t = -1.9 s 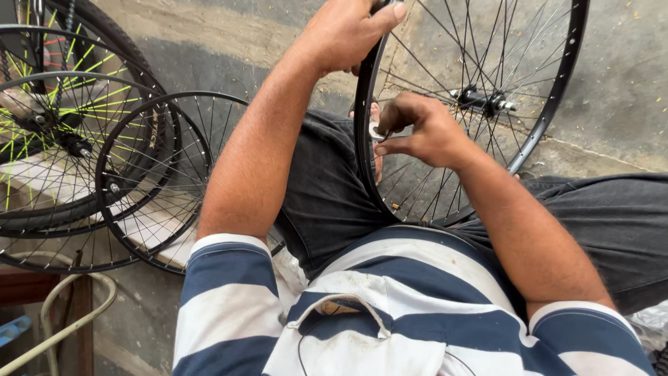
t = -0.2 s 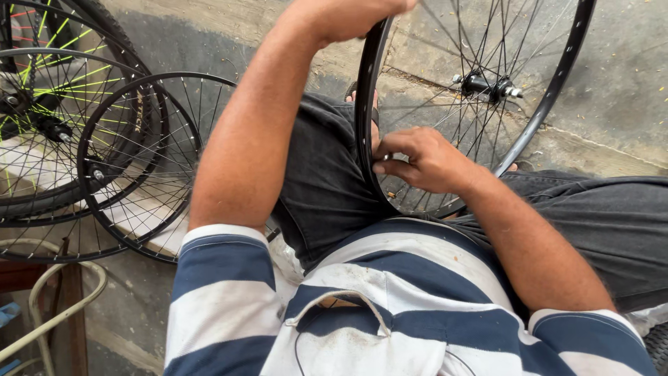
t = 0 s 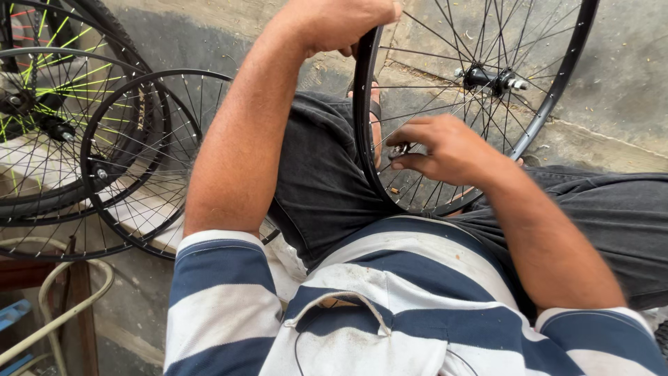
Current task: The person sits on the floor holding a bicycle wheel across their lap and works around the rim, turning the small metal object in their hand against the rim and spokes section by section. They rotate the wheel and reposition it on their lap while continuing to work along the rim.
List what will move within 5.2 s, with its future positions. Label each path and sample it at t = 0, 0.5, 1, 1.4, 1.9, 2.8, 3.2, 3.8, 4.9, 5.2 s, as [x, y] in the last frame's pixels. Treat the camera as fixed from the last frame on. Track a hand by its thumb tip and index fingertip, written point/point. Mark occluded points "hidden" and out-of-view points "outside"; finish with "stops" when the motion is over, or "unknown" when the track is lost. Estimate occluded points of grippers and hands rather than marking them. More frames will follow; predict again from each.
small round metal spoke wrench: [399, 150] [377, 126] [381, 120] [380, 123] [382, 130] [384, 123] [386, 128] [383, 132] [376, 116] [395, 109]
left hand: [391, 14]/[377, 35] outside/[379, 8] outside/[378, 8] outside/[377, 8] outside/[386, 18] outside/[380, 33] outside/[381, 32] [386, 5]/[373, 38] outside/[379, 21] outside/[371, 26]
right hand: [393, 162]/[389, 147] [379, 119]/[374, 112] [380, 137]/[378, 116] [377, 135]/[374, 112] [375, 148]/[370, 120] [381, 138]/[377, 119] [375, 139]/[385, 118] [383, 137]/[385, 120] [379, 131]/[376, 121] [398, 133]/[395, 117]

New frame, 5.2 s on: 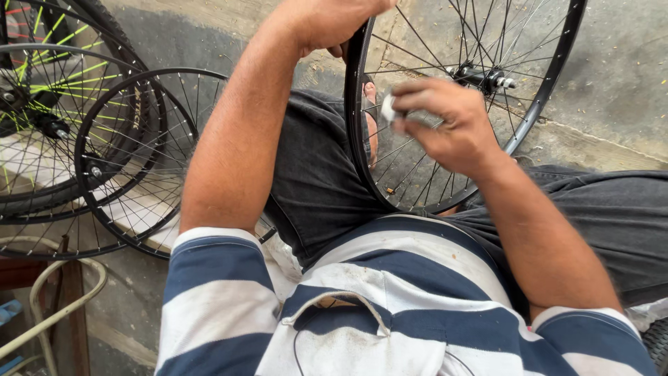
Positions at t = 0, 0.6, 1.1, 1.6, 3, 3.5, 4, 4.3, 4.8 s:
small round metal spoke wrench: [389, 109] [375, 116] [373, 111] [375, 118] [376, 113] [373, 116] [376, 116] [376, 111] [379, 118]
left hand: [385, 1]/[367, 28] outside/[372, 15] outside outside/[386, 5] outside/[372, 25] unknown
right hand: [392, 132]/[390, 116] [373, 125]/[377, 89] [366, 135]/[369, 109] [372, 131]/[380, 103] [373, 134]/[369, 101] [382, 133]/[381, 114] [377, 132]/[367, 101] [372, 125]/[376, 103] [360, 124]/[377, 104]

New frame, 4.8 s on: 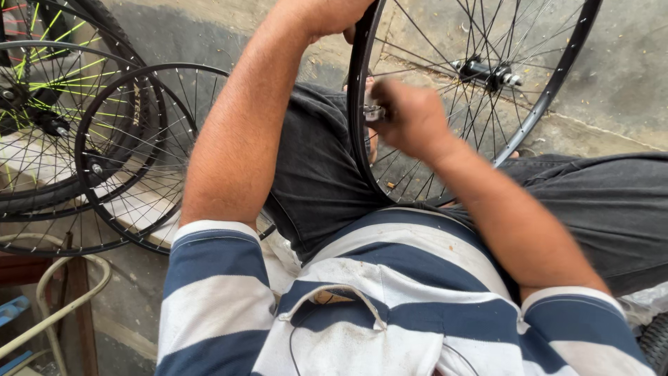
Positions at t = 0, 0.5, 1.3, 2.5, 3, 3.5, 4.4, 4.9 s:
small round metal spoke wrench: [374, 112] [369, 107] [370, 110] [373, 114] [373, 113] [371, 111] [374, 116] [393, 99]
left hand: outside/[372, 16] outside/[361, 23] outside/[367, 20] outside outside outside/[374, 22] outside/[375, 20] outside
right hand: [355, 118]/[372, 99] [364, 125]/[367, 104] [373, 118]/[373, 106] [371, 127]/[373, 103] [368, 133]/[369, 113] [377, 127]/[376, 112] [373, 130]/[373, 110] [394, 121]/[397, 107]

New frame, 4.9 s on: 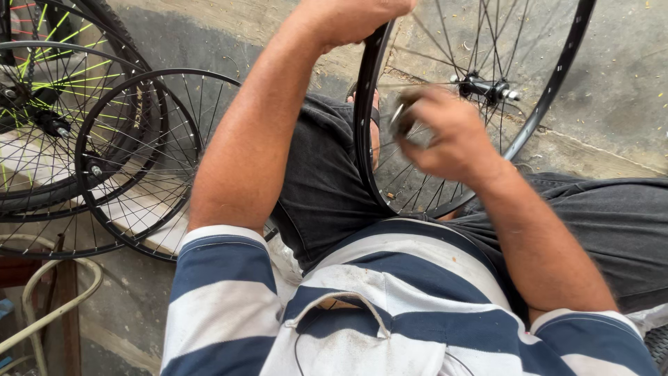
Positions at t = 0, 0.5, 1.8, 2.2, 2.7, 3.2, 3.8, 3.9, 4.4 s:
small round metal spoke wrench: [398, 115] [377, 96] [377, 97] [378, 105] [379, 101] [380, 108] stops
right hand: [398, 136]/[402, 123] [385, 104]/[381, 97] [370, 122]/[372, 93] [368, 122]/[370, 96] [375, 117]/[381, 95] [370, 120]/[378, 94] [374, 115]/[381, 94] [374, 119]/[380, 99] [373, 121]/[368, 93]

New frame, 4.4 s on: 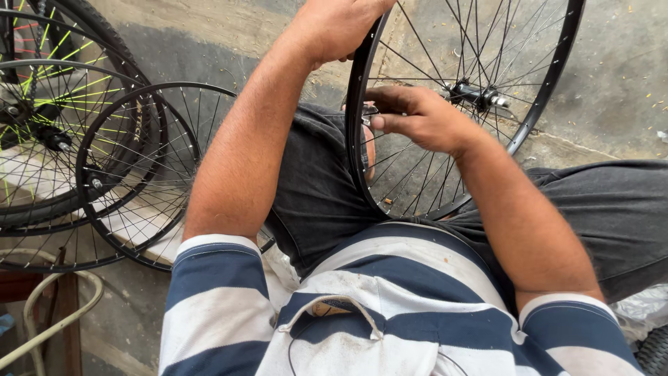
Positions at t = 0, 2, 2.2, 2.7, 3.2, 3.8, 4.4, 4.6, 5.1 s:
small round metal spoke wrench: [369, 114] [363, 125] [363, 126] [367, 128] [364, 128] [364, 128] [369, 133] stops
right hand: [364, 128]/[359, 101] [367, 135]/[368, 121] [372, 130]/[368, 123] [365, 145]/[368, 124] [364, 141]/[366, 118] [365, 145]/[367, 127] [365, 144]/[375, 128] [367, 147]/[364, 129] [371, 147]/[376, 130]

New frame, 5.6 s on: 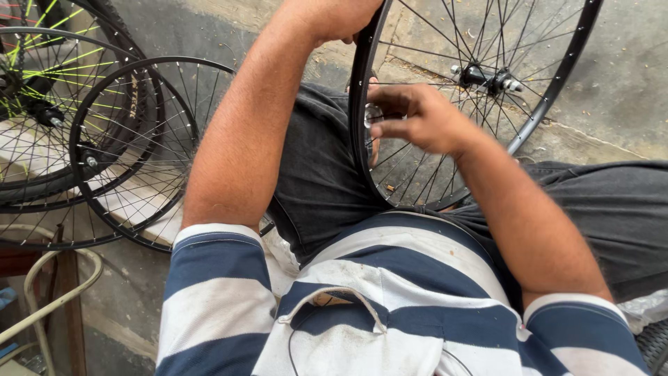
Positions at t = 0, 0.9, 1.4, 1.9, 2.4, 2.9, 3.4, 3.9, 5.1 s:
small round metal spoke wrench: [373, 115] [372, 118] [370, 111] [378, 117] [372, 110] [379, 135] [371, 102] [378, 107] [378, 110]
left hand: outside/[369, 23] outside/[370, 24] [382, 0]/[367, 30] outside/[366, 27] outside/[364, 23] [387, 6]/[369, 18] outside/[380, 4] outside/[372, 11] outside/[379, 13]
right hand: [376, 129]/[369, 104] [375, 128]/[363, 107] [376, 129]/[374, 102] [366, 128]/[374, 108] [369, 127]/[369, 101] [388, 130]/[385, 117] [373, 111]/[374, 100] [371, 120]/[376, 97] [371, 124]/[380, 102]

